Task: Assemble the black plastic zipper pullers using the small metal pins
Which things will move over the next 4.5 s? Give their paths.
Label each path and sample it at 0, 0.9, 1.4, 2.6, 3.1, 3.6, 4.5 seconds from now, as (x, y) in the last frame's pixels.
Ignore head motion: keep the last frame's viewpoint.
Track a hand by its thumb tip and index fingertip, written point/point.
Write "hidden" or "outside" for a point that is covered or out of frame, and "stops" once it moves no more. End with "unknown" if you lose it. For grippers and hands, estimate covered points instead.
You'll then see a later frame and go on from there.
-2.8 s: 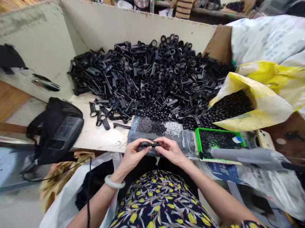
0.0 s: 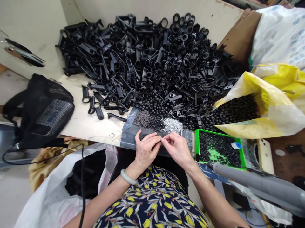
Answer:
grey electric screwdriver: (257, 184) (251, 169) (197, 144) hidden (285, 190) (239, 169) (239, 169)
black plastic zipper puller: (117, 117) (117, 117) (117, 117) (117, 117) (117, 117) (117, 117) (126, 124)
left hand: (160, 142)/(163, 141) (160, 142)/(163, 142) (160, 142)/(162, 141) (155, 148)/(157, 146) (87, 171)/(89, 167) (114, 121)/(118, 115) (126, 127)/(129, 120)
right hand: (163, 139)/(163, 143) (212, 148)/(211, 143) (177, 133)/(178, 133) unknown

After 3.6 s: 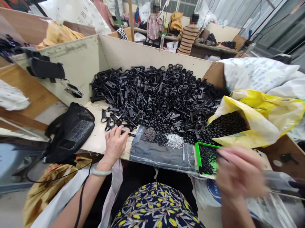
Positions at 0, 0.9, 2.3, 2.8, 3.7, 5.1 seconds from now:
black plastic zipper puller: (128, 133) (136, 138) (151, 153) (153, 162) (149, 162) (138, 149)
left hand: (127, 136)/(130, 131) (137, 140)/(139, 135) (155, 152)/(157, 149) (154, 164)/(158, 160) (155, 165)/(152, 166) (142, 147)/(142, 153)

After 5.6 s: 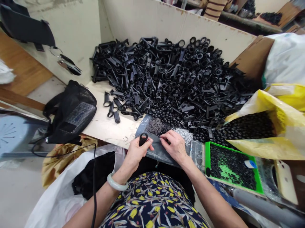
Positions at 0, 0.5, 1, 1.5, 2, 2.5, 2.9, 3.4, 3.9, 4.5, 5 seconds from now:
black plastic zipper puller: (142, 140) (146, 142) (150, 146) (151, 147) (155, 150) (154, 151) (154, 149) (154, 149) (153, 146) (154, 148) (154, 140)
left hand: (153, 139)/(151, 142) (158, 141)/(155, 144) (160, 145)/(158, 147) (162, 146)/(159, 150) (163, 150)/(163, 148) (157, 157)/(156, 156) (156, 156)/(156, 156) (155, 155)/(156, 155) (157, 156)/(155, 156) (159, 148)/(156, 150) (160, 145)/(157, 136)
right hand: (162, 138)/(161, 139) (160, 142)/(159, 142) (163, 148)/(160, 145) (164, 149)/(160, 146) (166, 148)/(164, 146) (159, 154)/(155, 151) (159, 155)/(154, 152) (158, 152)/(157, 154) (156, 153)/(155, 154) (189, 113)/(189, 111) (194, 111)/(195, 111)

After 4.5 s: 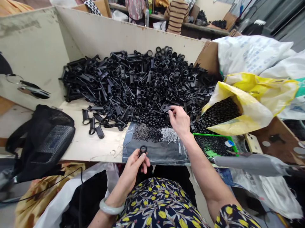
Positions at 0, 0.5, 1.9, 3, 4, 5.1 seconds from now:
black plastic zipper puller: (142, 153) (140, 145) (145, 148) (151, 150) (156, 151) (158, 151)
small black plastic clip piece: (167, 110) (169, 112) (151, 155) hidden hidden hidden
left hand: (147, 152)/(146, 155) (147, 148)/(143, 140) (149, 150)/(150, 144) (154, 123)/(155, 121) (158, 157)/(158, 150) (165, 152)/(164, 151)
right hand: (169, 112)/(168, 110) (171, 109)/(173, 110) (150, 159)/(147, 157) (161, 150)/(160, 150) (174, 143)/(175, 144) (170, 145)/(170, 145)

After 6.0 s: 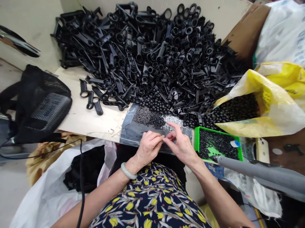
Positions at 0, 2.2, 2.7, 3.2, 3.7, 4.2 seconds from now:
grey electric screwdriver: (262, 174) (186, 148) (207, 163) (244, 189) stops
black plastic zipper puller: hidden hidden hidden hidden (112, 114) (132, 131)
left hand: (162, 140)/(165, 140) (162, 141)/(164, 142) (92, 165)/(91, 160) (114, 107)/(117, 101) (117, 109)/(116, 108) (136, 134)/(136, 123)
right hand: (166, 139)/(167, 124) (164, 139)/(166, 137) unknown

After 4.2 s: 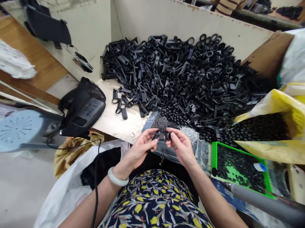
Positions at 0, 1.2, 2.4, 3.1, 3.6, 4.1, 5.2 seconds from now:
black plastic zipper puller: (154, 137) (167, 154) (169, 160) (163, 146) (160, 150) (162, 157) (165, 145)
small round black cap: (168, 136) (171, 151) (172, 157) (166, 144) hidden hidden hidden
left hand: (159, 141)/(158, 131) (174, 157)/(176, 154) (173, 161)/(175, 158) (163, 152)/(164, 141) (168, 153)/(165, 150) (168, 160)/(167, 157) (173, 149)/(169, 151)
right hand: (172, 134)/(167, 131) (178, 153)/(173, 149) (178, 159)/(175, 156) (170, 146)/(167, 137) (166, 147)/(161, 140) (165, 158)/(159, 150) (170, 144)/(164, 135)

